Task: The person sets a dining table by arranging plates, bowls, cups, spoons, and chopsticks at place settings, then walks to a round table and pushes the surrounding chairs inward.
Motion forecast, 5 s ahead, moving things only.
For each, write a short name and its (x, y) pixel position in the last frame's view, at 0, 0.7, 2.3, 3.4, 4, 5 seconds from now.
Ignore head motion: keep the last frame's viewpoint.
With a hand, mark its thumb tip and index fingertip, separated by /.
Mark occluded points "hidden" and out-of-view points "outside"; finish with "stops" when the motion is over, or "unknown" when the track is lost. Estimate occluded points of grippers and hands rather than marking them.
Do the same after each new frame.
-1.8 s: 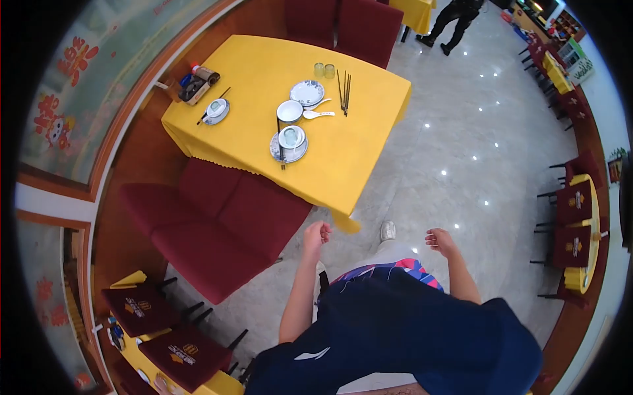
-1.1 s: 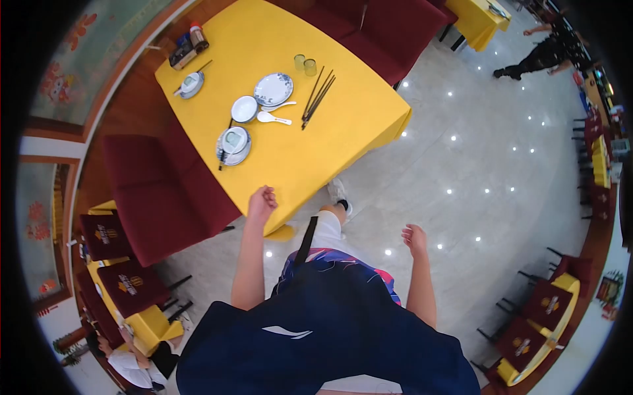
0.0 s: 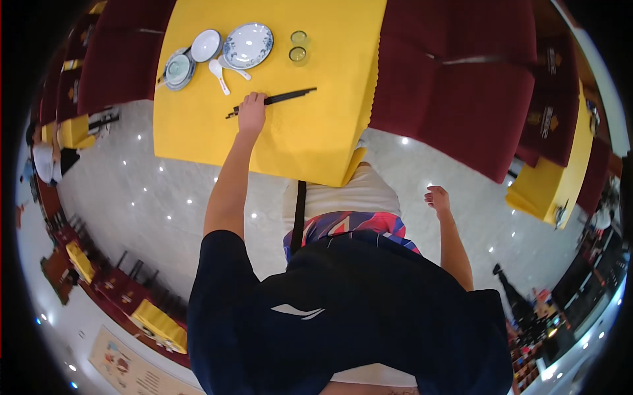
blue-patterned white plate: (247, 45) (247, 45) hidden (326, 56) (325, 55) outside
pair of black chopsticks: (273, 100) (266, 117) stops
pair of black chopsticks: (273, 102) (263, 120) stops
left hand: (264, 106)/(265, 97) (280, 149)/(266, 136) unknown
right hand: (429, 189)/(425, 189) (403, 155)/(401, 156) unknown

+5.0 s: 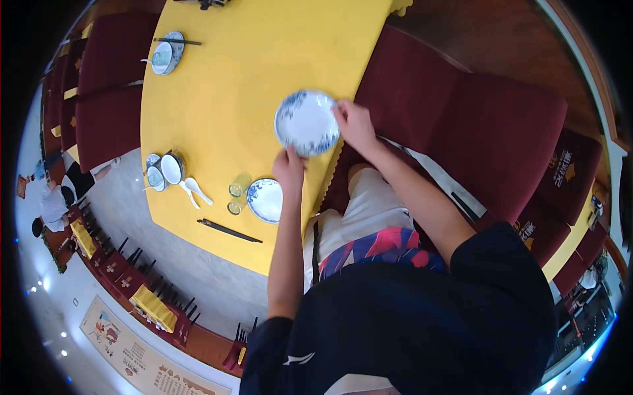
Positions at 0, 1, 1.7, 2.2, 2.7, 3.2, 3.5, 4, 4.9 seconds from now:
blue-patterned white plate: (308, 122) (306, 52) stops
small white bowl: (172, 168) (172, 168) (173, 167) (199, 180) (264, 209) (259, 206) (255, 209) (296, 44) (309, 33)
left hand: (290, 145)/(298, 157) (261, 253)/(267, 251) (272, 273)/(276, 269) (242, 261)/(254, 261) (260, 219)/(267, 226) (257, 215)/(265, 222) (252, 217)/(268, 220) (261, 213)/(271, 216) (233, 219)/(219, 221)
right hand: (332, 109)/(338, 110) (325, 152)/(330, 141) (177, 165)/(184, 159) (203, 176)/(209, 170) (270, 198)/(277, 192) (265, 196)/(269, 189) (261, 197)/(264, 191) (313, 50)/(322, 43) (240, 163)/(223, 150)

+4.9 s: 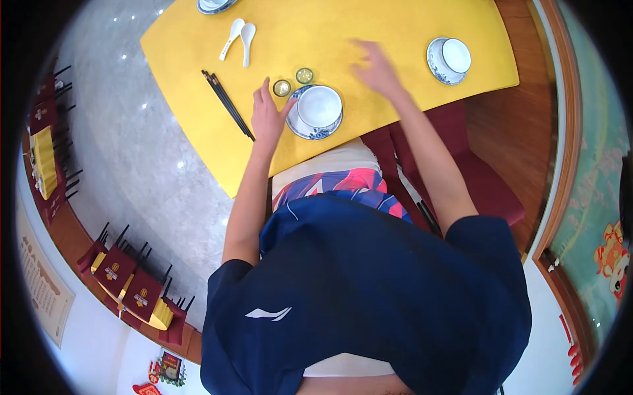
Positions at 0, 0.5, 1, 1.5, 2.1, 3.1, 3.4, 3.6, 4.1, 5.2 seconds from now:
small clear glass cup: (282, 89) (276, 88) (326, 113) (319, 110) stops
small clear glass cup: (305, 76) (322, 59) (470, 53) (458, 55) stops
white ceramic soup spoon: (231, 38) (231, 38) (231, 38) (231, 38) (231, 38) (228, 48) (226, 45) (229, 46) (233, 74) (326, 96)
white ceramic soup spoon: (247, 42) (247, 42) (247, 42) (247, 42) (247, 42) (306, 31) (350, 77) (343, 103) (335, 109) hidden
left hand: (292, 96)/(272, 84) (282, 92)/(273, 78) (320, 110)/(324, 99) (330, 117)/(317, 95) (329, 115)/(317, 97) (228, 61)/(220, 56) (225, 50)/(218, 48) (226, 54)/(221, 53) (241, 94)/(241, 95) (317, 117)/(319, 116)
right hand: (359, 65)/(360, 44) (327, 67)/(325, 55) (467, 50)/(474, 43) (455, 55)/(461, 46) (421, 32)/(427, 23) (321, 45)/(327, 49) (371, 93)/(371, 105) (364, 118)/(364, 127) (349, 129)/(348, 137) (348, 137)/(338, 143)

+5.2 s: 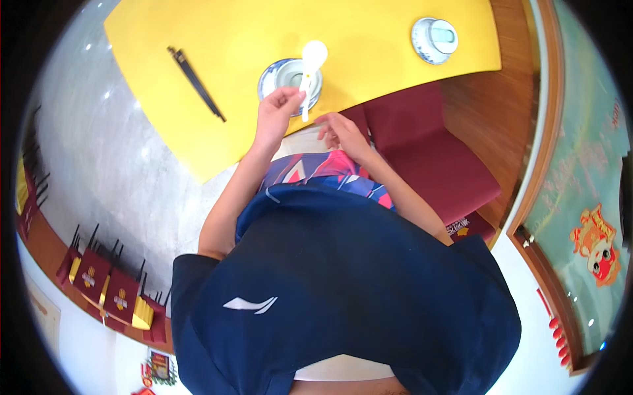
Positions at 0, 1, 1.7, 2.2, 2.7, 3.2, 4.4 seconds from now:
white ceramic soup spoon: (311, 71) (457, 43) (456, 54) stops
pair of black chopsticks: (197, 84) (197, 84) (196, 92) (206, 74) (264, 91) (203, 78) (265, 130)
pair of black chopsticks: (194, 84) (194, 84) (192, 93) (199, 76) (256, 96) (195, 84) (254, 137)
left hand: (301, 94)/(302, 93) (200, 84)/(181, 95) (207, 85)/(197, 92) (216, 80)/(217, 84) (278, 91)/(273, 100) (239, 58)/(237, 61) (236, 84)/(223, 99)
right hand: (331, 116)/(320, 122) (463, 56)/(464, 61) (443, 63)/(453, 59) (287, 78)/(289, 64) (260, 83)/(262, 79) (194, 89)/(200, 79) (299, 145)/(295, 153)

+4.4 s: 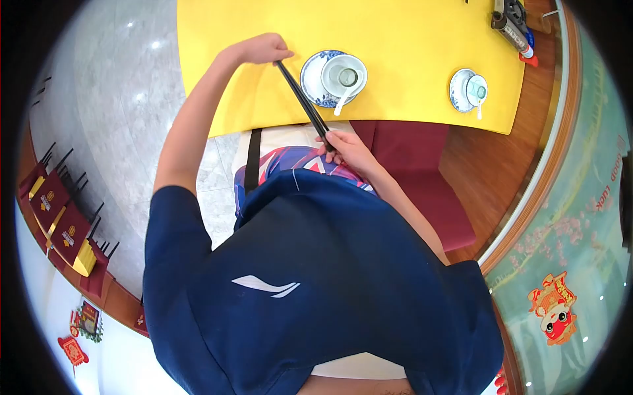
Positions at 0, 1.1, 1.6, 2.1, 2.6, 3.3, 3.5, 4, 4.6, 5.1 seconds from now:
pair of black chopsticks: (306, 104) (319, 74) (319, 74) (317, 74) (318, 48) stops
pair of black chopsticks: (302, 104) (313, 74) (315, 74) (313, 74) (287, 61) (460, 83) (461, 80) (463, 87) stops
left hand: (294, 50)/(273, 59) (316, 35)/(307, 36) (316, 42)/(311, 43) (313, 42)/(310, 43) (269, 24)/(273, 24) (467, 63)/(461, 62) (467, 62)/(461, 62) (454, 46)/(448, 47) (164, 94)/(165, 89) (120, 193)/(119, 192)
right hand: (329, 132)/(320, 139) (328, 108)/(322, 111) (326, 111)/(323, 113) (325, 110)/(322, 112) (362, 141)/(359, 137) (457, 120)/(452, 118) (458, 116)/(455, 114) (445, 141)/(439, 139) (339, 182)/(338, 179) (318, 193)/(318, 192)

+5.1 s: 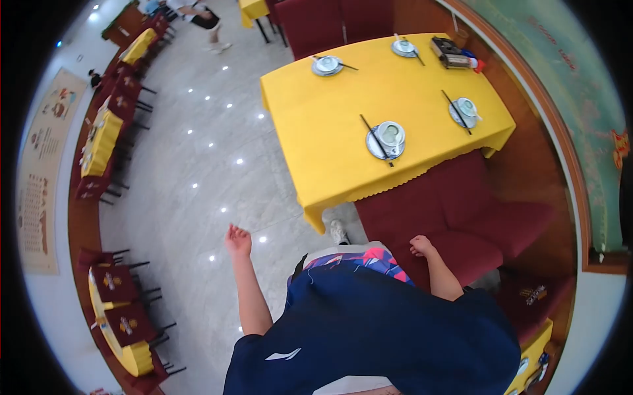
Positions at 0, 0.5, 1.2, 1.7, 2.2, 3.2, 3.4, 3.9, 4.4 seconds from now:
left hand: (230, 227)/(230, 224) (261, 300)/(263, 298) (224, 306)/(228, 303) (183, 299)/(187, 296) (178, 309)/(182, 308) (126, 276)/(128, 275) (127, 274)/(130, 274) (136, 272)/(138, 271) (99, 289)/(104, 291)
right hand: (410, 239)/(410, 241) (391, 231)/(386, 230) (294, 242)/(296, 242) (227, 227)/(230, 227) (165, 215)/(166, 214) (139, 210)/(141, 212) (136, 212)/(137, 209) (107, 236)/(109, 236) (96, 247)/(97, 246)

